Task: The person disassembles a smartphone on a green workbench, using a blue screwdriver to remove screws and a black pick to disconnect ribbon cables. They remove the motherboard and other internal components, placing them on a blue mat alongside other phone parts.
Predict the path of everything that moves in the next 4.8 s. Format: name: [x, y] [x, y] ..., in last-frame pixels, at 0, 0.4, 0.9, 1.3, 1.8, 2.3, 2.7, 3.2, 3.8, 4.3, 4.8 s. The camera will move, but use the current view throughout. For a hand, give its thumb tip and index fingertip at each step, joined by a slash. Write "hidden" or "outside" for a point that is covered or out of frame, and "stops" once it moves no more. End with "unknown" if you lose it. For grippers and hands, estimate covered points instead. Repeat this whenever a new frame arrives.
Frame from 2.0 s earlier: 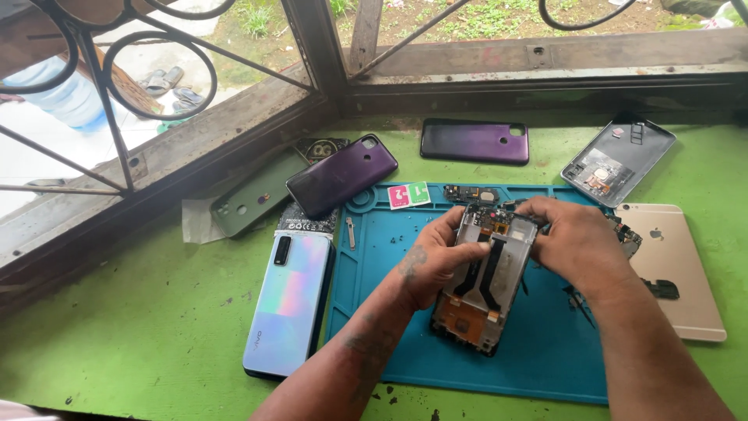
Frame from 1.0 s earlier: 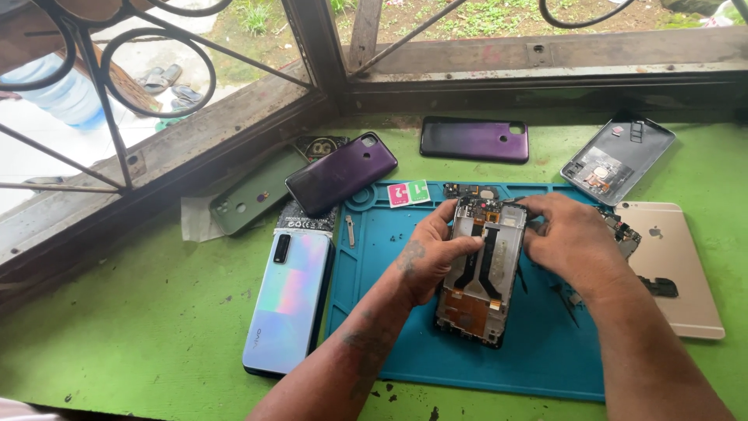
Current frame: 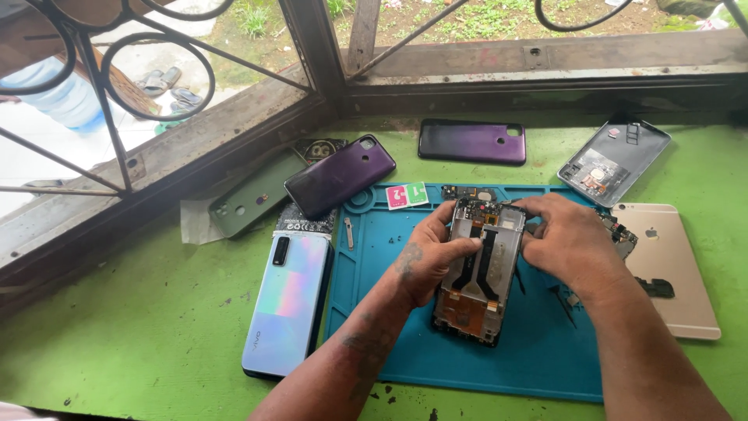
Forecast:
opened smartphone frame with ribbon cables: [479, 272] [477, 273] [479, 267] [461, 257] [460, 259] [463, 257] [462, 257] [459, 258] [462, 263] [465, 269] [467, 271]
thin black pick tool: [518, 275] [518, 275] [518, 275] [518, 275] [518, 275] [518, 275] [525, 254] [534, 227] [545, 196] [539, 195] [546, 189]
left hand: [480, 241]/[481, 210] [477, 239]/[476, 205] [484, 244]/[483, 206] [462, 225]/[457, 202] [462, 225]/[457, 200] [463, 223]/[459, 196] [464, 225]/[460, 191] [463, 226]/[457, 190] [465, 230]/[459, 187] [473, 241]/[472, 195] [477, 242]/[479, 195]
right hand: [519, 238]/[515, 205] [531, 226]/[518, 203] [511, 216]/[501, 217] [530, 218]/[533, 216] [524, 237]/[521, 238] [522, 258]/[522, 256] [504, 251]/[529, 263] [501, 245]/[523, 259] [551, 194]/[555, 191] [543, 190]/[545, 189] [542, 184]/[547, 174]

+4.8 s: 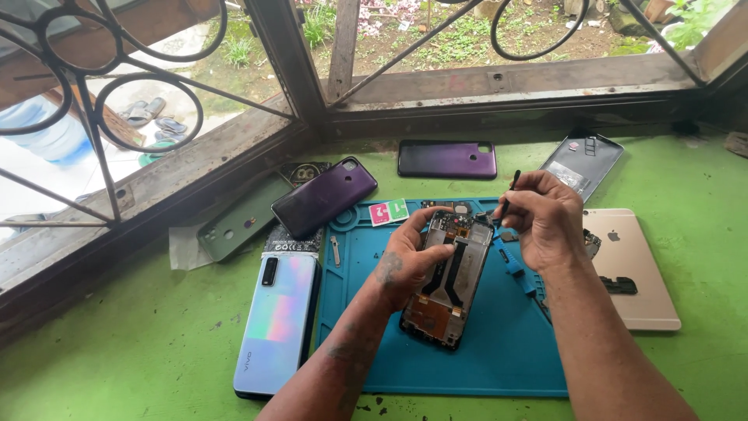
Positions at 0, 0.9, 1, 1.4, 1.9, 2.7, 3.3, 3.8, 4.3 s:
thin black pick tool: [506, 199] [491, 194] [493, 194] [490, 194] [490, 194] [491, 193] [487, 195] [487, 195] [482, 201]
right hand: [511, 195]/[514, 185] [496, 193]/[498, 176] [497, 193]/[501, 175] [493, 193]/[496, 173] [491, 193]/[494, 173] [491, 190]/[494, 170] [490, 196]/[491, 175] [489, 196]/[490, 172] [480, 202]/[480, 182]

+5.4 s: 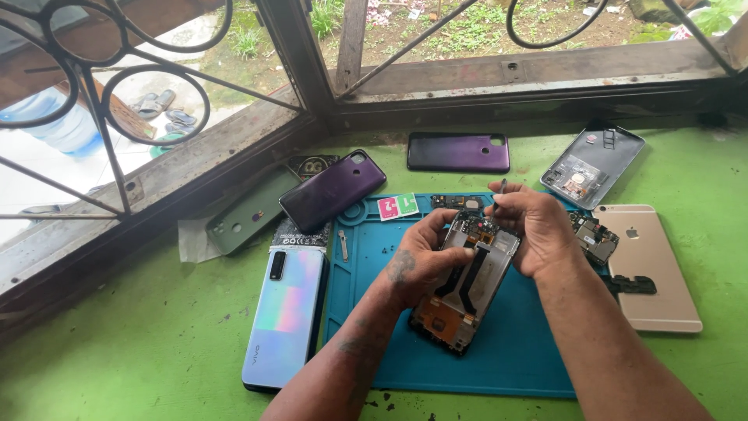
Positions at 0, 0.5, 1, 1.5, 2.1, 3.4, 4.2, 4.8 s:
opened smartphone frame with ribbon cables: [465, 283] [465, 283] [461, 274] [458, 273] [455, 270] [455, 265] [453, 261] [451, 268]
thin black pick tool: [498, 199] [501, 198] [545, 179] [533, 188] [521, 198] [491, 203] [473, 213] [473, 222]
left hand: [478, 256]/[477, 220] [479, 257]/[479, 221] [459, 238]/[451, 207] [457, 237]/[448, 203] [457, 238]/[444, 191] [452, 230]/[439, 196] [452, 229]/[436, 198] [449, 228]/[443, 202]
right hand: [491, 203]/[490, 188] [491, 203]/[491, 189] [544, 180]/[552, 168] [529, 183]/[530, 182] [524, 191]/[520, 188] [481, 209]/[480, 211] [466, 219]/[461, 228] [465, 229]/[465, 242]

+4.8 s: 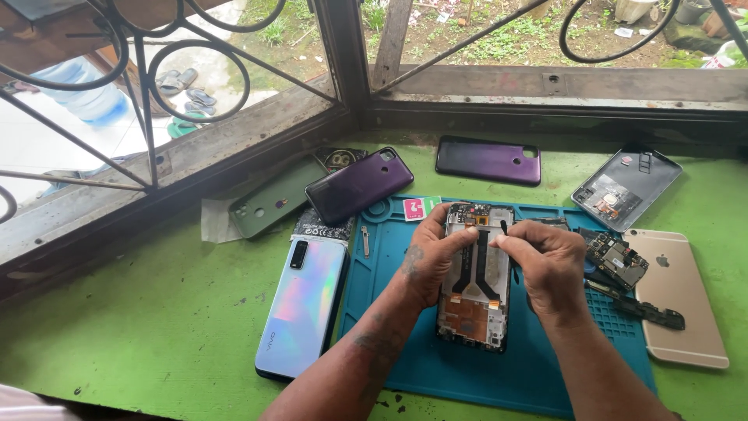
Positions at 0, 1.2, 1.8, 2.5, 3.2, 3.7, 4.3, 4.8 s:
opened smartphone frame with ribbon cables: [477, 275] [487, 275] [470, 236] [494, 231] [534, 242] [512, 220] [543, 225] [531, 243]
thin black pick tool: [505, 230] [516, 227] [518, 236] [555, 214] [613, 215] [573, 220] [595, 208] [571, 214]
left hand: [478, 234]/[473, 207] [487, 241]/[480, 217] [439, 213]/[426, 204] [409, 199]/[439, 185] [455, 216]/[492, 214] [443, 213]/[473, 205] [465, 232]/[490, 213] [492, 251]/[504, 216]
right hand: [496, 237]/[495, 250] [500, 233]/[504, 246] [514, 226]/[505, 230] [550, 206]/[546, 206] [631, 191]/[624, 192] [578, 200]/[568, 200] [591, 194]/[586, 192] [569, 194]/[564, 199]

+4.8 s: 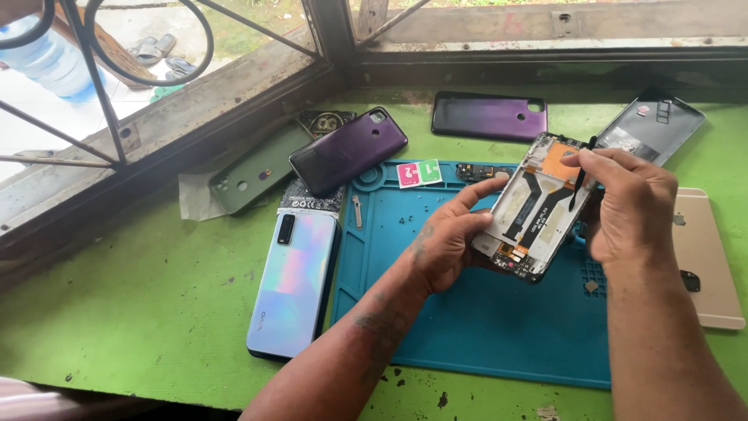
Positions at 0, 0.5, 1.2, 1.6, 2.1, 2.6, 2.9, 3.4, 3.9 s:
thin black pick tool: [581, 173] [591, 163] [597, 154] [588, 154] [579, 152] [563, 155] [563, 153] [569, 150] [572, 147]
left hand: [493, 218]/[506, 179] [489, 215]/[501, 175] [488, 215]/[502, 174] [488, 215]/[499, 177] [491, 214]/[500, 172] [494, 211]/[494, 161] stops
right hand: [580, 151]/[573, 157] [589, 152]/[579, 158] [592, 152]/[581, 154] [584, 151]/[574, 155] [573, 154]/[568, 160] [555, 160]/[551, 166] [558, 157]/[549, 166] [565, 153]/[556, 163] [568, 152]/[558, 160]

